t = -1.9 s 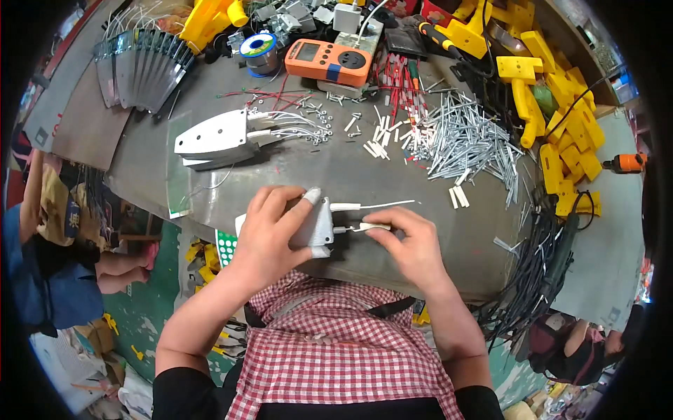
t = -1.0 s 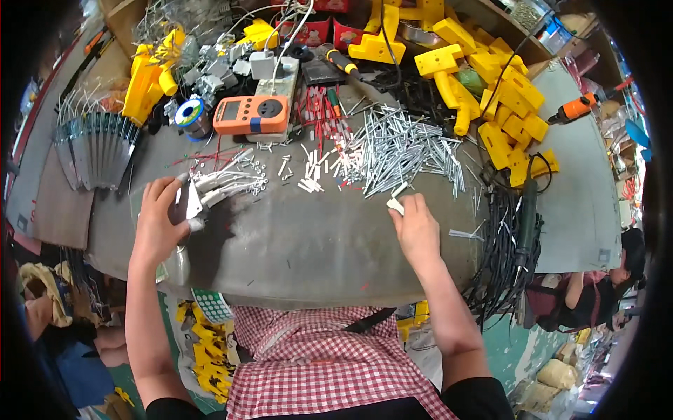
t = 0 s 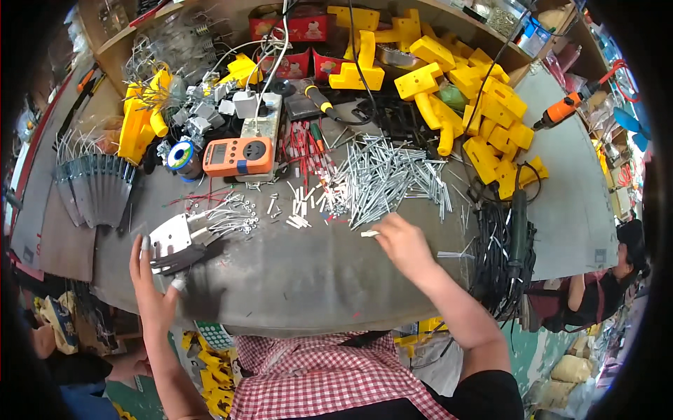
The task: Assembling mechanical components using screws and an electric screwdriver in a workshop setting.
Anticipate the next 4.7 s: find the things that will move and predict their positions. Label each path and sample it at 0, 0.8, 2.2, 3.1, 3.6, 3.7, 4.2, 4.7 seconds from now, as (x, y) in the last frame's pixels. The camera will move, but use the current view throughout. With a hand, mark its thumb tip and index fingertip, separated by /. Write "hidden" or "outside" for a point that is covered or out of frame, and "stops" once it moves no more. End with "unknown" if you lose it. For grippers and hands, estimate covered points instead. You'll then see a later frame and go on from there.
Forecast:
small bunch of white sleeves: (370, 233) (410, 23) hidden hidden hidden hidden hidden hidden
square metal bracket: hidden hidden hidden (155, 207) (155, 207) (155, 207) (160, 218) (164, 226)
left hand: (171, 283)/(148, 240) (163, 295)/(139, 274) (112, 349)/(113, 330) (162, 269)/(138, 244) (155, 257)/(146, 229) (165, 254)/(169, 231) (166, 267)/(168, 250) (165, 267)/(166, 254)
right hand: (379, 237)/(376, 228) (408, 19)/(414, 27) (127, 285)/(129, 264) (182, 179)/(173, 164) (179, 185)/(173, 185) (176, 184)/(166, 184) (175, 203)/(170, 200) (165, 195)/(157, 188)

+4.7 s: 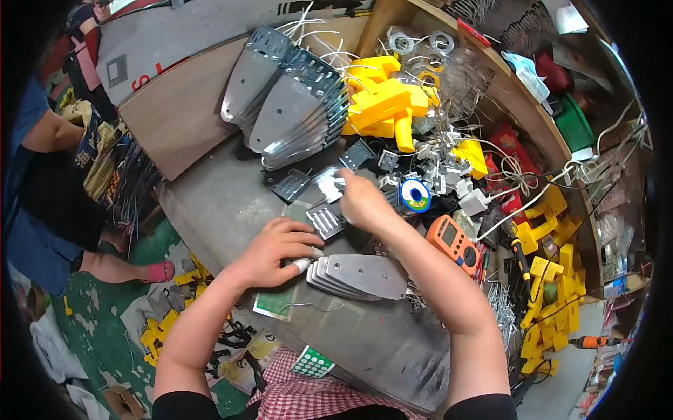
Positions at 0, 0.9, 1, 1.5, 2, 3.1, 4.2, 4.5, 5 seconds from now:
square metal bracket: hidden (294, 246) (294, 245) (294, 245) (294, 245) (298, 263) hidden hidden hidden
square metal bracket: (326, 220) (326, 220) (326, 220) (326, 220) (326, 220) (311, 245) hidden hidden hidden
square metal bracket: (289, 185) (289, 185) (289, 185) (278, 183) (289, 182) (382, 208) hidden hidden hidden
square metal bracket: (330, 184) (313, 190) (313, 190) (313, 190) (318, 192) (379, 221) hidden hidden hidden
square metal bracket: (357, 155) (357, 155) (357, 155) (342, 162) hidden (385, 207) hidden hidden hidden
square metal bracket: hidden hidden hidden hidden hidden hidden hidden (270, 296) (268, 265)
left hand: (300, 267)/(314, 256) (290, 257)/(297, 215) (276, 221)/(272, 186) (274, 201)/(271, 169) (272, 199)/(271, 195) (301, 257)/(301, 240) (472, 300)/(479, 276) (363, 329)/(374, 315) (275, 261)/(269, 250)
right hand: (347, 194)/(340, 176) (387, 200)/(381, 193) (379, 177)/(369, 165) (358, 166)/(357, 150) (335, 201)/(321, 165) (387, 218)/(391, 188) (489, 290)/(500, 280) (489, 308)/(504, 294) (355, 230)/(359, 217)

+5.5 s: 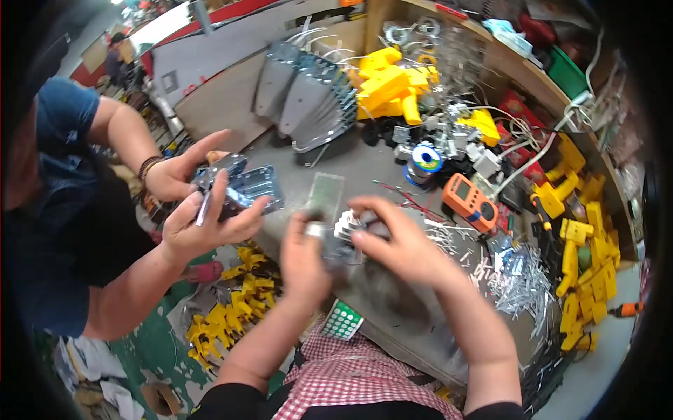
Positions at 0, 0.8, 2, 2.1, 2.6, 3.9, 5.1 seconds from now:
bunch of metal brackets: (238, 187) (238, 187) (289, 198) (287, 197) (289, 188) hidden hidden
left hand: (316, 224)/(320, 211) (406, 266)/(419, 244) (279, 249)/(252, 230) (289, 233)/(273, 201) (303, 215)/(285, 169) (534, 403)/(562, 377) unknown
right hand: (358, 236)/(354, 210) (509, 268)/(529, 249) (325, 229)/(308, 158) (323, 226)/(300, 160) (317, 220)/(302, 163) (528, 411)/(556, 381) unknown

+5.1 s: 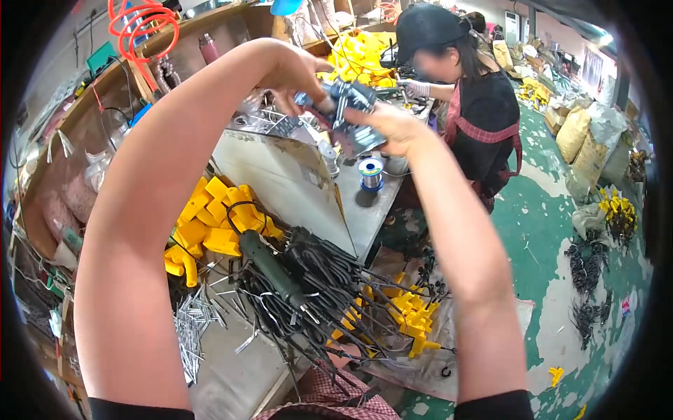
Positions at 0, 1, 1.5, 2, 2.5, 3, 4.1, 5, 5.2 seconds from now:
square metal bracket: hidden hidden outside outside outside outside (251, 309) hidden hidden
square metal bracket: outside outside outside outside outside outside (246, 316) hidden hidden
left hand: (327, 110)/(332, 78) (111, 405)/(88, 373) outside outside outside outside outside/(151, 415) outside outside
right hand: (343, 115)/(339, 111) (398, 172)/(394, 172) (466, 182)/(461, 179) (181, 371)/(182, 368) outside outside (256, 317)/(243, 295) (122, 297)/(122, 297) (130, 292)/(133, 293)

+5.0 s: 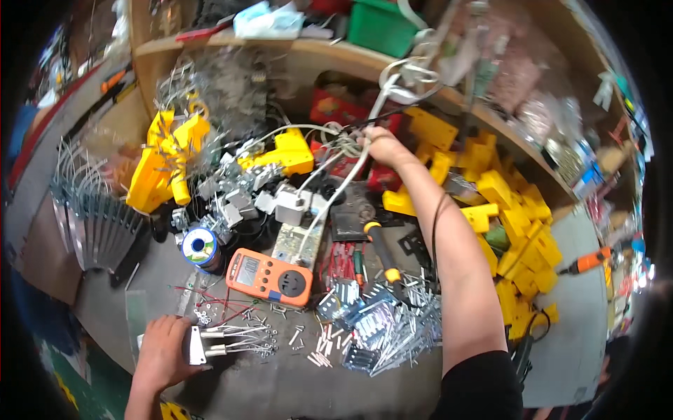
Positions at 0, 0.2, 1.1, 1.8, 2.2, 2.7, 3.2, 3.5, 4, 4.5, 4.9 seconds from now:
yellow plastic handle shell: (431, 130) (431, 130) (431, 130) (431, 130) (431, 130) (431, 130) (431, 130) (431, 130) (431, 130) (380, 184) (480, 179)
handful of screws: hidden hidden (433, 195) (332, 402) (345, 400) stops
left hand: (203, 366)/(190, 325) (204, 367)/(190, 324) (199, 366)/(189, 318) (331, 419)/(326, 373) (334, 415)/(329, 384) (331, 419)/(330, 387) outside/(328, 396) (324, 419)/(331, 396) (326, 419)/(331, 395) (327, 417)/(333, 394) (332, 419)/(334, 392)
right hand: (358, 142)/(354, 139) (353, 142)/(351, 144) (428, 182)/(429, 182) (338, 413)/(333, 404) (458, 150)/(457, 143) (472, 120)/(481, 111) (465, 125)/(472, 125) (469, 124)/(472, 123) (475, 124)/(479, 119) (416, 170)/(408, 164) (501, 191)/(496, 172)

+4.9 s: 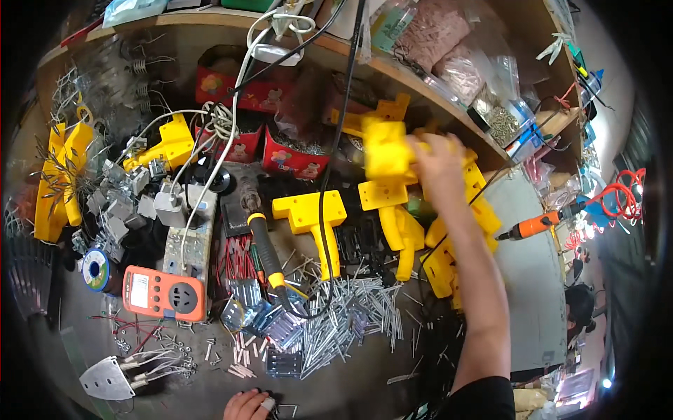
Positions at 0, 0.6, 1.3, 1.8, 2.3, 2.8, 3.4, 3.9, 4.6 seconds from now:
yellow plastic handle shell: (389, 150) (440, 177) (440, 177) hidden hidden hidden hidden hidden hidden
yellow plastic handle shell: (381, 112) (385, 117) (450, 149) hidden hidden hidden hidden hidden hidden
handful of small nuts: hidden hidden hidden hidden hidden hidden hidden (397, 177) (214, 390)
left hand: outside/(270, 401) outside/(268, 401) outside/(269, 401) outside/(269, 406) outside/(274, 409) outside/(276, 412) outside/(284, 408) (311, 406)/(317, 385) (130, 378)/(106, 339)
right hand: (418, 161)/(411, 140) (350, 133)/(349, 118) (420, 137)/(428, 130) (358, 102)/(365, 84) (370, 93)/(376, 87) (369, 82)/(370, 83) (354, 89)/(353, 91) (394, 161)/(391, 161) (235, 387)/(219, 367)

